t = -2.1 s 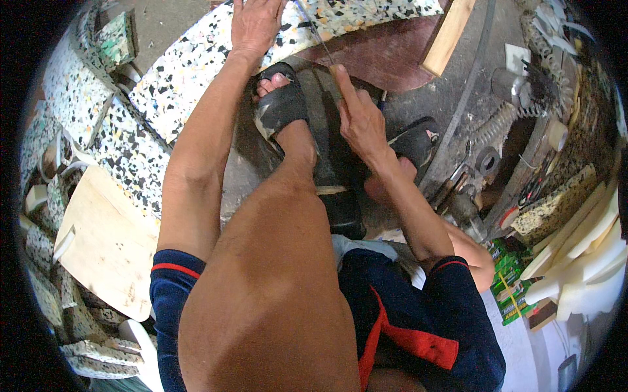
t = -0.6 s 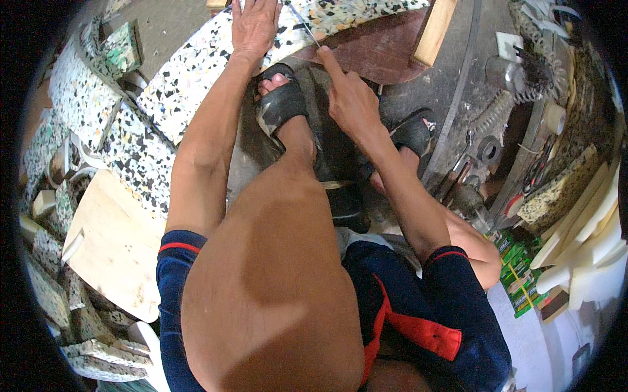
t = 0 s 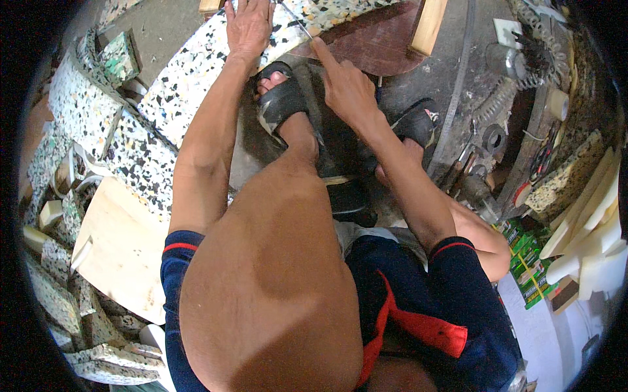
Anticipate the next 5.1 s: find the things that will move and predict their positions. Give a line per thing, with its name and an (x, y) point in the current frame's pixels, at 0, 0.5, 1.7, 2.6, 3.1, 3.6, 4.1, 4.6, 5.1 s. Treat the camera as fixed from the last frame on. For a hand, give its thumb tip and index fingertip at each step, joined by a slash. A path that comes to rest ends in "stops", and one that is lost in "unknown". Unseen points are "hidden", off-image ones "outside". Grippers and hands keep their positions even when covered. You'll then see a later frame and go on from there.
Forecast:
long knife with wooden handle: (305, 29) (310, 36) (318, 52) (322, 64) (322, 65) (319, 51) (319, 48) (298, 26) (320, 54)
long speckled foam strip: (194, 73) (194, 71) (200, 71) (200, 71) (201, 66) (189, 79) (191, 75) (190, 81) (212, 87)
left hand: (268, 4)/outside (269, 4)/outside (268, 5)/outside (270, 4)/outside (268, 5)/outside (248, 16)/(223, 6) (236, 13)/(224, 6) (236, 14)/(224, 9) (214, 14)/(207, 14)
right hand: (327, 75)/(318, 41) (334, 83)/(324, 48) (342, 101)/(334, 71) (342, 108)/(336, 79) (347, 113)/(337, 83) (343, 104)/(337, 75) (343, 101)/(337, 71) (330, 73)/(317, 43) (355, 121)/(347, 92)

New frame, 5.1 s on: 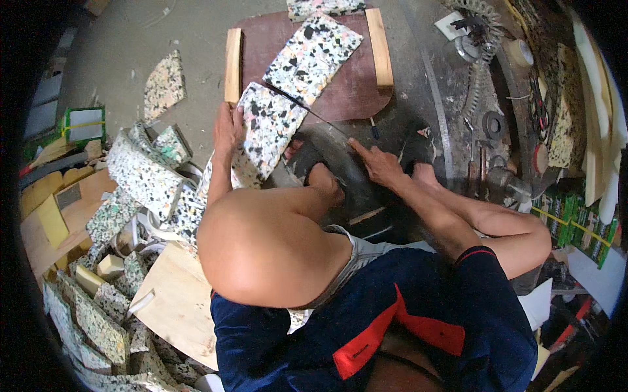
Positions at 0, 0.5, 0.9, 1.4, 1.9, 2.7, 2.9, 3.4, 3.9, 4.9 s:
long knife with wooden handle: (322, 119) (373, 115) (398, 79) outside outside (319, 71) (322, 85) (311, 79) (301, 79) (304, 84)
long speckled foam strip: (250, 152) (195, 282) (203, 262) (218, 229) stops
rectangular speckled foam piece: (313, 58) (313, 58) (313, 58) (314, 57) (205, 52) (204, 72) stops
wide speckled foam slab: (326, 7) (326, 7) (326, 7) outside (289, 8) (262, 48) (283, 63) (280, 58) (294, 55) (298, 56)
left hand: (238, 107)/(233, 108) (156, 239)/(159, 239) (225, 197)/(208, 190) (294, 83)/(270, 69) (185, 84)/(176, 88) (280, 90)/(256, 92) (276, 104)/(260, 101) (275, 96)/(258, 87) (274, 75)/(259, 66) (274, 77)/(259, 65)
right hand: (368, 162)/(352, 140) (383, 143)/(390, 133) (391, 98)/(402, 97) (354, 10)/(369, 9) (348, 8)/(362, 9) (325, 105)/(333, 100) (334, 122)/(337, 114) (351, 113)/(338, 87) (340, 111)/(324, 89) (338, 111)/(321, 89)

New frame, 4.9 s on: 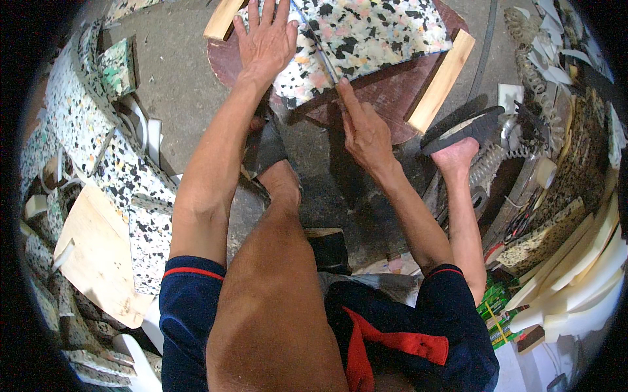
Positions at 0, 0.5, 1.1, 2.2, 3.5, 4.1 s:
long knife with wooden handle: (325, 59) (324, 60) (316, 44) (315, 40) (324, 62) (325, 65)
wide speckled foam slab: (355, 35) (355, 37) (357, 38) (355, 44) (349, 48) (344, 47)
right hand: (346, 116)/(345, 81) (344, 116)/(343, 81) (335, 95)/(332, 60) (332, 87)/(328, 52) (341, 113)/(340, 77) (342, 117)/(342, 81)

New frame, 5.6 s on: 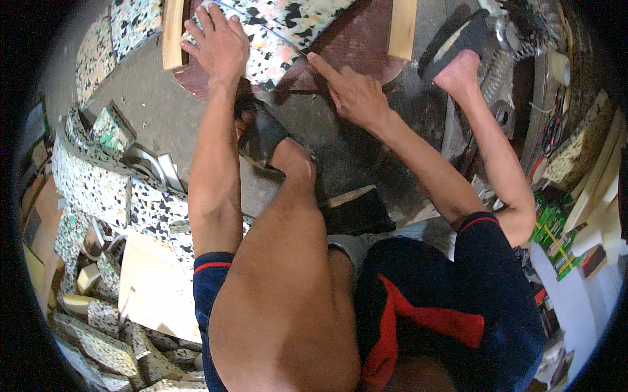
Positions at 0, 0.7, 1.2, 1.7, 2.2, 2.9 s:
long knife with wooden handle: (292, 46) (303, 54) (337, 85) (277, 39) (323, 67) (356, 99)
wide speckled foam slab: (289, 22) (283, 28) (286, 11) outside (281, 1) outside
left hand: (237, 18)/(212, 3) (236, 17)/(211, 3) (233, 22)/(207, 10) (234, 43)/(201, 46) (232, 42)/(196, 47) (137, 150)/(115, 160)
right hand: (332, 86)/(313, 56) (339, 91)/(320, 63) (396, 146)/(385, 118) (319, 76)/(301, 42) (371, 118)/(354, 86) (400, 140)/(391, 105)

